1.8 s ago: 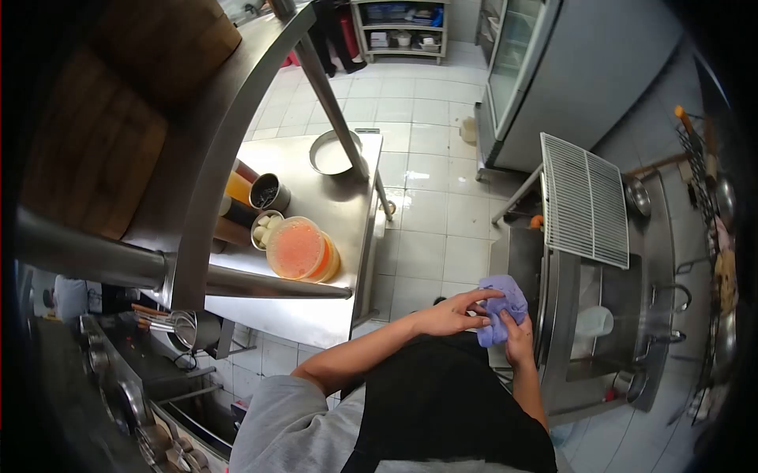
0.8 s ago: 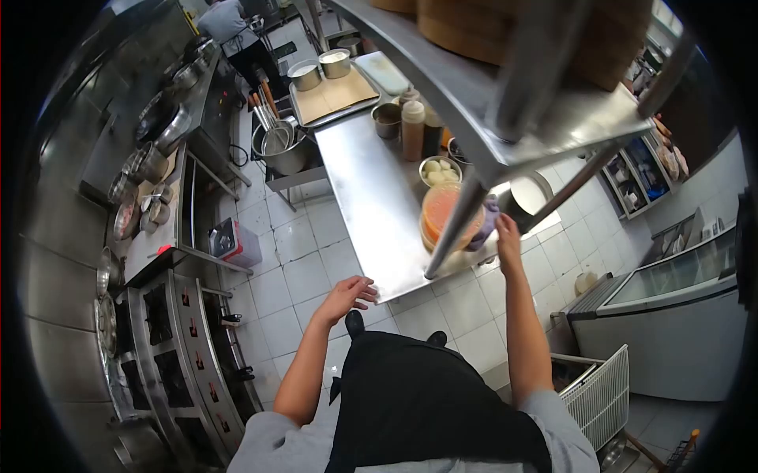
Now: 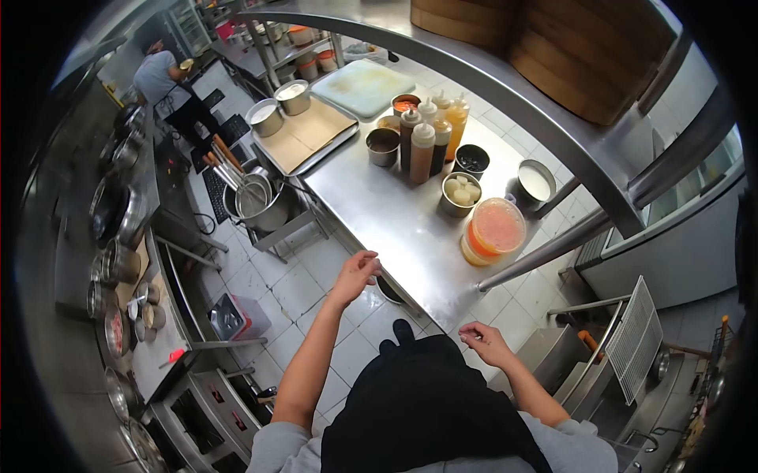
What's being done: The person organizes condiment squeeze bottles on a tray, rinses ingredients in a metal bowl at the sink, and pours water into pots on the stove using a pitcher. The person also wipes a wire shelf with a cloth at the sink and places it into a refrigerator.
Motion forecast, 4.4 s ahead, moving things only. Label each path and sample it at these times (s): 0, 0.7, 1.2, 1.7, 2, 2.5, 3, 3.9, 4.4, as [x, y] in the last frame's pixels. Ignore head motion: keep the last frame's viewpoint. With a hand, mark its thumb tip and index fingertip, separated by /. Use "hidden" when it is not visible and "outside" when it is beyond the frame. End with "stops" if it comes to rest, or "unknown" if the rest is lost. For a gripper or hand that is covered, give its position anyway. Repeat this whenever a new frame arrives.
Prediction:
squeeze bottle of light brown sauce: [422, 154] [422, 154] [420, 150] [421, 155] [428, 180] [436, 197] stops
squeeze bottle of dark sauce with grey cap: [409, 140] [409, 140] [409, 140] [409, 140] [409, 140] [413, 140] [400, 162] [199, 275] [145, 368]
squeeze bottle of dark sauce with yellowish cap: [439, 147] [439, 147] [439, 147] [439, 147] [439, 147] [439, 147] [435, 145] [260, 179] [127, 304]
left hand: [377, 257]/[378, 253] [358, 252]/[361, 242] [339, 220]/[342, 212] [371, 164]/[375, 161] [397, 138]/[395, 127] [422, 145]/[416, 124] [406, 168]/[400, 146] [202, 273]/[191, 263] [141, 361]/[134, 365]
right hand: [463, 335]/[462, 330] [423, 193]/[441, 172] [411, 142]/[437, 121] [412, 148]/[438, 134] [418, 168]/[446, 158] [456, 139]/[477, 134] [430, 144]/[452, 130] [264, 163]/[273, 135] [125, 297]/[119, 284]

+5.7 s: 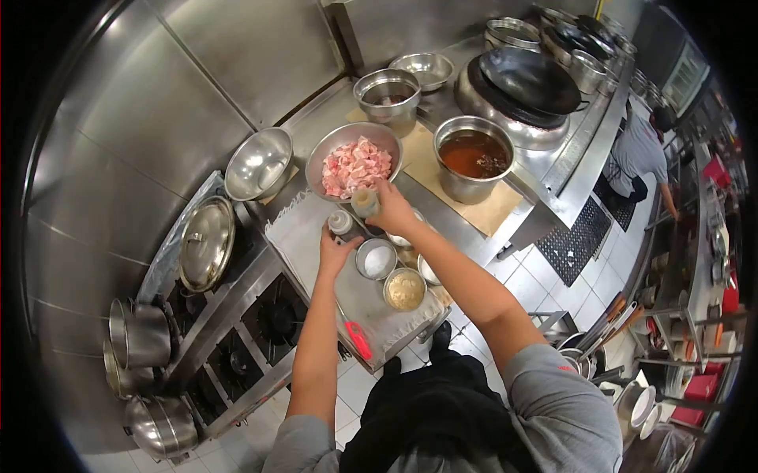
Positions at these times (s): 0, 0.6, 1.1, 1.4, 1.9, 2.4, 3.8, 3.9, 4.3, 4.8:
left hand: [358, 234]/[335, 215] [395, 355]/[399, 336] [463, 437]/[471, 432] outside outside outside outside outside outside outside
right hand: [372, 221]/[378, 179] [493, 422]/[500, 416] outside outside outside outside outside outside outside outside

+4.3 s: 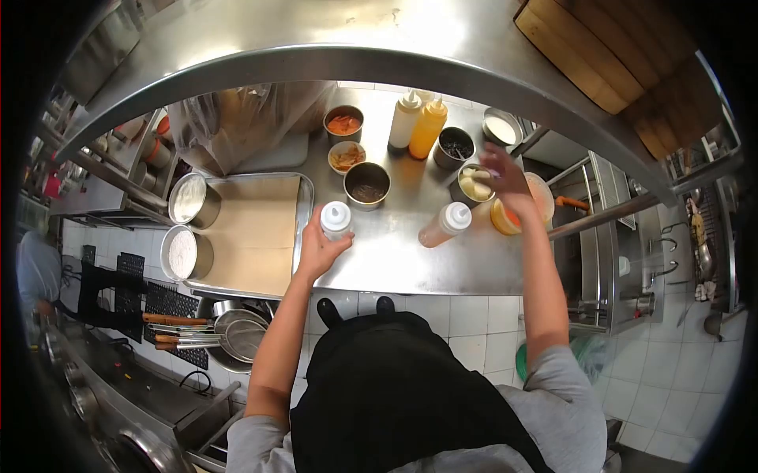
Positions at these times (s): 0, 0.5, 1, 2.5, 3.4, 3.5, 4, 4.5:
clear squeeze bottle with white cap: [335, 222] [261, 283] [200, 280] [191, 261] stops
squeeze bottle of yellow-orange liquid: [428, 129] [430, 132] [401, 155] [222, 260] stops
left hand: [350, 234]/[334, 210] [274, 289]/[253, 266] [210, 277]/[191, 267] [204, 280]/[210, 258] [202, 273]/[215, 261] [204, 273]/[216, 261] [199, 268]/[212, 255] [252, 295]/[262, 305]
right hand: [476, 174]/[486, 146] [424, 123]/[433, 110] [411, 152]/[404, 117] [315, 226]/[317, 212] [318, 221]/[318, 212] [317, 222]/[318, 214] [310, 226]/[313, 215] [380, 267]/[383, 265]

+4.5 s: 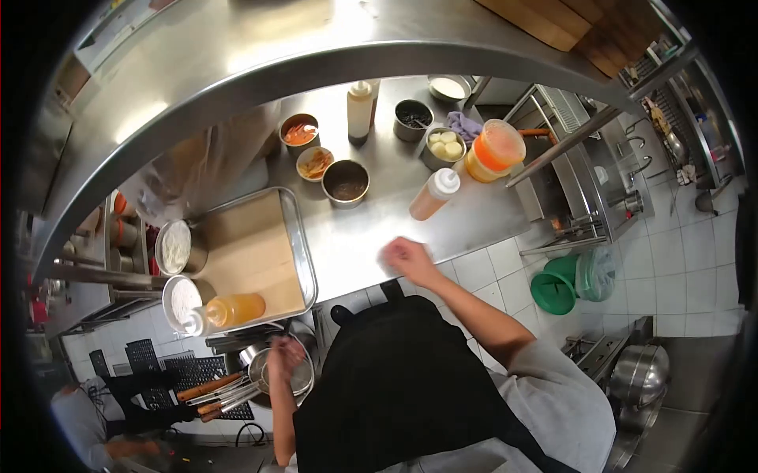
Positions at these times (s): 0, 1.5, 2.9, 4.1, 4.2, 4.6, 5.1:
squeeze bottle of light brown sauce: [435, 194] [387, 229] [204, 279] [235, 276] [236, 275] [266, 283] [237, 275]
nearly empty translucent squeeze bottle: [359, 111] [201, 237] [181, 268] stops
squeeze bottle of red sauce: [373, 102] [373, 102] [373, 102] [345, 103] [323, 119] [198, 277] [192, 293]
left hand: [273, 331]/[286, 337] [205, 234]/[178, 215] [197, 290]/[180, 272] [229, 285]/[214, 259] [233, 283]/[220, 259] [266, 280]/[257, 261] [243, 283]/[224, 263]
right hand: [387, 256]/[388, 253] [388, 240]/[377, 201] [219, 289]/[201, 261] [355, 88]/[356, 75] [331, 105]/[326, 88] [208, 279]/[188, 247] [198, 285]/[180, 264]

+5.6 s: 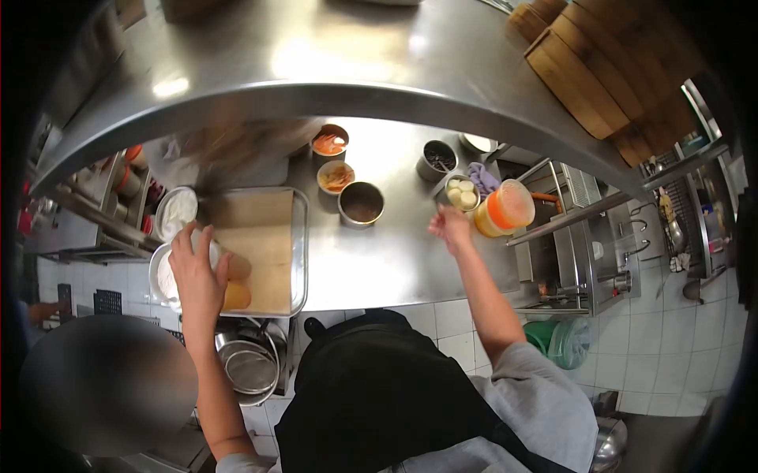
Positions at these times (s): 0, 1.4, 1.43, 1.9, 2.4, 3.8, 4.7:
small metal bowl of white slices: [459, 194] [515, 312] [522, 316] [571, 299] [600, 248] [606, 247] [607, 237]
left hand: [219, 253]/[209, 229] [486, 294]/[478, 296] [494, 297]/[487, 300] [550, 284]/[546, 286] [587, 236]/[585, 238] [599, 241]/[596, 241] [602, 231]/[600, 228]
right hand: [441, 202]/[439, 208] [499, 318]/[501, 321] [504, 321]/[506, 325] [569, 310]/[563, 310] [601, 288]/[598, 287] [623, 259]/[621, 261] [605, 244]/[599, 246]

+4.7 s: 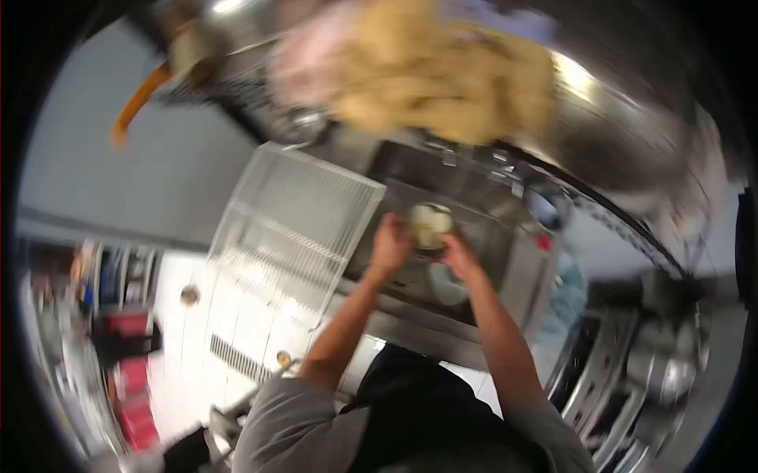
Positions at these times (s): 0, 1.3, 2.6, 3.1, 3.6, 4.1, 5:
small metal bowl of white slices: [430, 226] [458, 200] [450, 209] [501, 225] [496, 232] [505, 237] [433, 214]
left hand: [410, 225]/[403, 219] [392, 207]/[394, 208] [418, 237]/[420, 227] [432, 251]/[426, 243] [428, 248]/[424, 241] [430, 231]/[434, 233] [407, 214]/[417, 193]
right hand: [442, 230]/[441, 218] [468, 215]/[472, 196] [465, 219]/[459, 206] [507, 238]/[510, 227] [506, 245]/[507, 227] [512, 253]/[513, 235] [422, 226]/[440, 195]

